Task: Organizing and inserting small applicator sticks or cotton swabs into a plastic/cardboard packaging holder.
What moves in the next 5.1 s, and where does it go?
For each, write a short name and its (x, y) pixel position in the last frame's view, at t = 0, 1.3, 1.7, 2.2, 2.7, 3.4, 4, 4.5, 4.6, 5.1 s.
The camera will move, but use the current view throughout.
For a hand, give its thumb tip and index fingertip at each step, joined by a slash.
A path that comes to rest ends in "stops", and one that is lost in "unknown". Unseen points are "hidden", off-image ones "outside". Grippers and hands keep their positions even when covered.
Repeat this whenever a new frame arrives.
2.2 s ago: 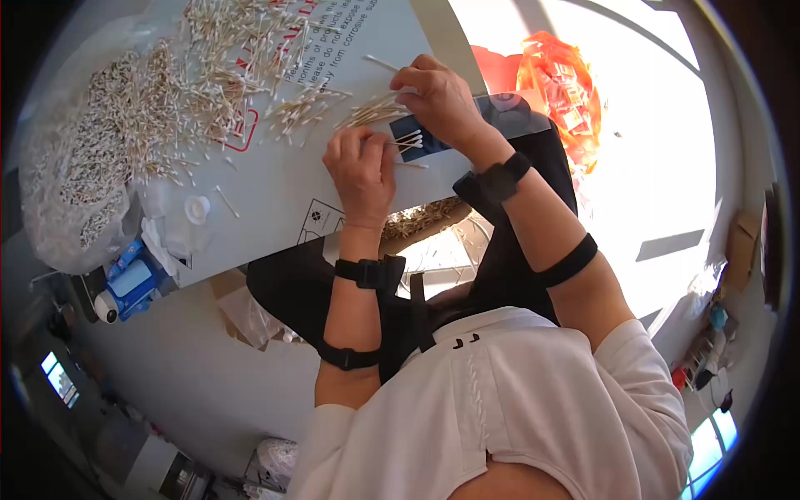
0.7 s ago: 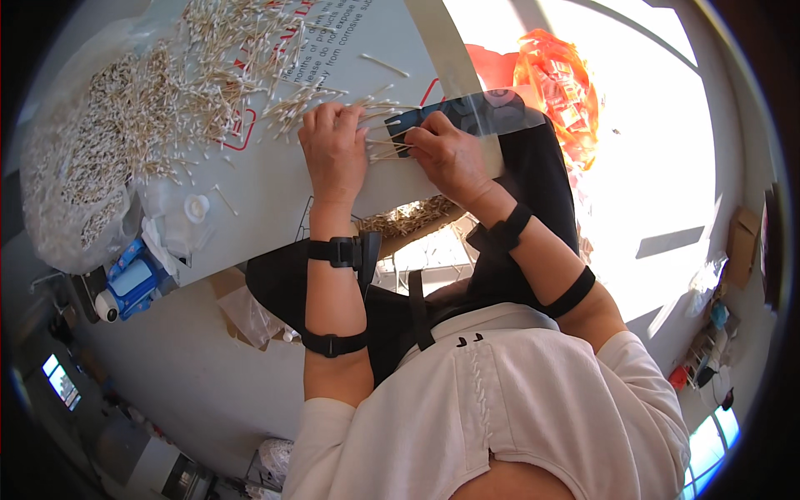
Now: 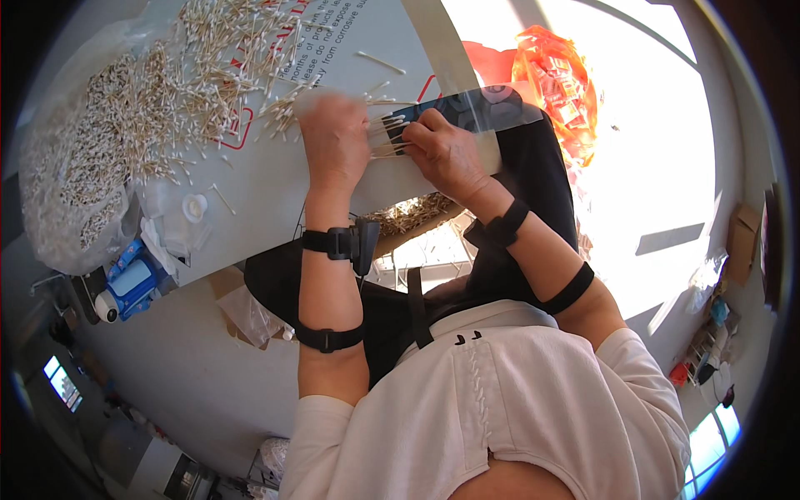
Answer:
left hand: (361, 125)/(363, 121) (381, 145)/(371, 108) (424, 186)/(380, 140) (365, 145)/(335, 119) (373, 165)/(373, 154) (391, 169)/(371, 132) (409, 176)/(379, 129) (346, 125)/(343, 116) (356, 131)/(354, 123) (346, 122)/(344, 111)
right hand: (410, 146)/(413, 142) (425, 121)/(421, 110) (426, 158)/(423, 143) (410, 130)/(404, 106) (411, 157)/(411, 151) (421, 141)/(419, 136) (414, 99)/(414, 96) (412, 123)/(414, 122) (414, 126)/(416, 121) (416, 115)/(415, 104)

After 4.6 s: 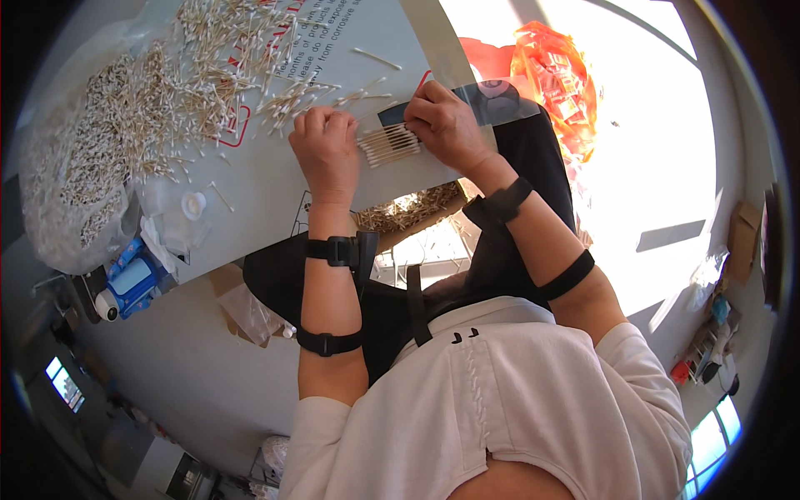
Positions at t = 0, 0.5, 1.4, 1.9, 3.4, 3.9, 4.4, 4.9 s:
bunch of cotton swabs: (389, 145) (389, 145) (389, 142) (389, 140) (386, 127) (391, 129) (382, 123) (381, 123)
single cotton swab: (376, 59) (376, 59) (376, 59) (368, 88) hidden hidden hidden hidden
left hand: (353, 128)/(350, 120) (342, 119)/(340, 108) (356, 102)/(352, 101) (345, 115)/(348, 102) (331, 109)/(324, 85) (408, 152)/(373, 100) (357, 106)/(321, 84) (327, 110)/(315, 85)
right hand: (411, 122)/(412, 117) (412, 111)/(412, 100) (394, 103)/(396, 103) (385, 72)/(386, 71) (407, 89)/(401, 67) (459, 82)/(445, 65) (406, 84)/(403, 62) (410, 74)/(397, 59)

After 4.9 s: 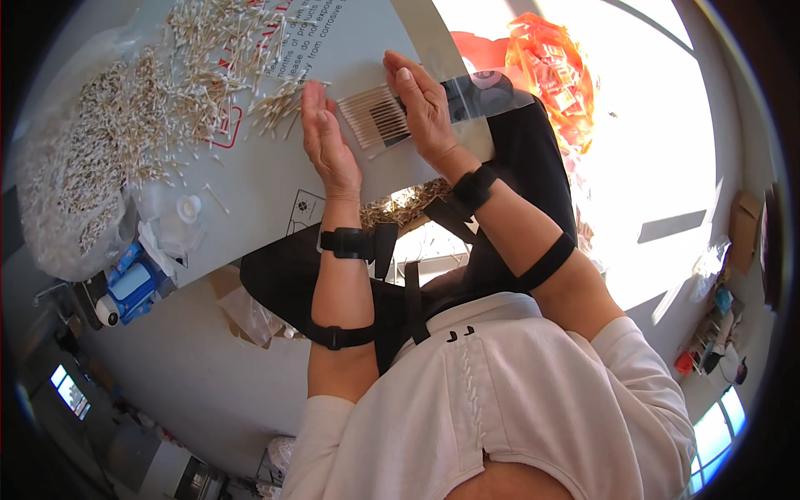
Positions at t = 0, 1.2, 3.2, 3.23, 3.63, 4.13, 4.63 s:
left hand: (318, 108)/(306, 83) (358, 107)/(326, 78) (409, 148)/(372, 99) (409, 148)/(372, 99) unknown
right hand: (401, 68)/(388, 54) (405, 78)/(400, 58) (420, 137)/(418, 131) (419, 138)/(417, 133) (417, 140)/(415, 135) (412, 132)/(412, 129) (407, 115)/(405, 106)

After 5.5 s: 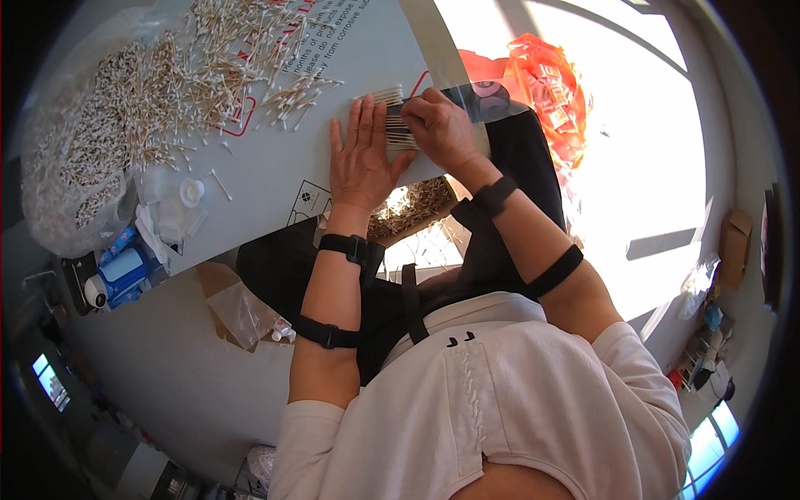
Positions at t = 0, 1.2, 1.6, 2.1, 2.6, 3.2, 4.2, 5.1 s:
bunch of cotton swabs: (386, 121) (389, 125) (394, 131) (401, 129) (422, 115) (424, 115) hidden hidden
clear plastic sleeve: (484, 101) (484, 101) (484, 101) (484, 101) (484, 101) (484, 101) (473, 104) (465, 106)
left hand: (411, 152)/(380, 102) (412, 152)/(381, 103) (410, 148)/(381, 110) (377, 121)/(362, 96) (406, 101)/(388, 78) (440, 141)/(415, 95) unknown
right hand: (406, 116)/(406, 111) (393, 89)/(393, 86) (421, 94)/(415, 84) (420, 110)/(415, 90) (443, 89)/(435, 72) (443, 124)/(428, 100) (468, 101)/(468, 95) (455, 96)/(460, 93)

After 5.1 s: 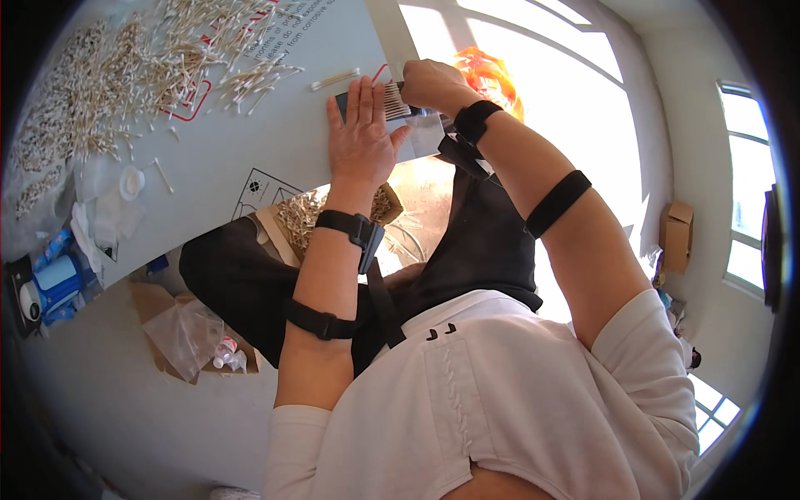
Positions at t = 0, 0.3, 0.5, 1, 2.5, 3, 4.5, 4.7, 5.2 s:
yellow label card: hidden hidden hidden hidden outside outside (388, 101) (398, 104) (398, 103)
right hand: (407, 93)/(411, 92) (416, 94)/(419, 91) (415, 96)/(418, 93) (407, 93)/(413, 93) (419, 86)/(412, 94) (429, 89)/(422, 98) (418, 86)/(412, 90) stops

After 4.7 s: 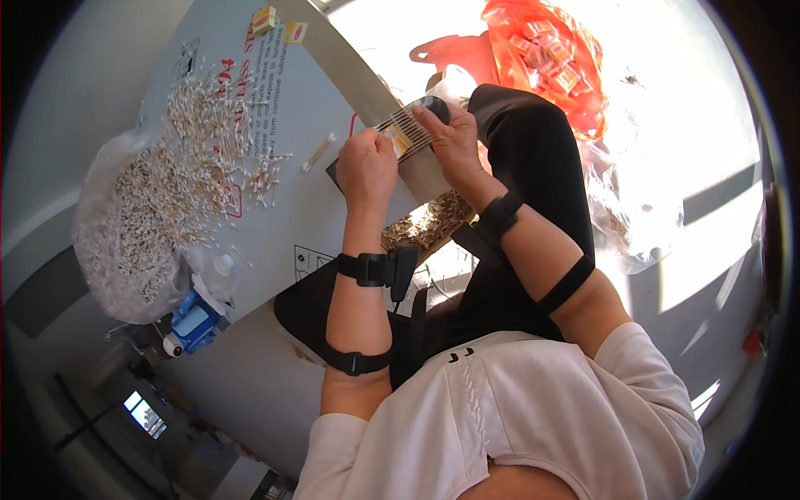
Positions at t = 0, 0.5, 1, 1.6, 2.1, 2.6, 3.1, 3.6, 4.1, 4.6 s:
yellow label card: (395, 140) (397, 137) (397, 138) (398, 136) (403, 133) (417, 129) stops
pair of cotton swabs: (319, 152) (319, 152) (319, 152) (319, 152) (318, 153) (338, 189) (342, 195) stops
small clump of loose cotton swabs: (262, 179) (262, 179) (262, 179) (262, 179) (262, 179) (262, 179) (262, 179) (270, 163) (288, 166) (298, 161)
left hand: (381, 135)/(377, 149) (392, 146)/(366, 138) (419, 164)/(365, 131) (425, 159)/(360, 136) (317, 170)/(303, 159) (336, 186)/(325, 181) (313, 183)/(303, 182) (291, 181)/(282, 174) (308, 167)/(301, 161) (286, 194)/(268, 191)
right hand: (412, 108)/(409, 113) (411, 108)/(408, 114) (413, 108)/(409, 113) (415, 107)/(411, 114) (436, 96)/(448, 90) (363, 181)/(351, 176) (367, 186)/(357, 185) stops

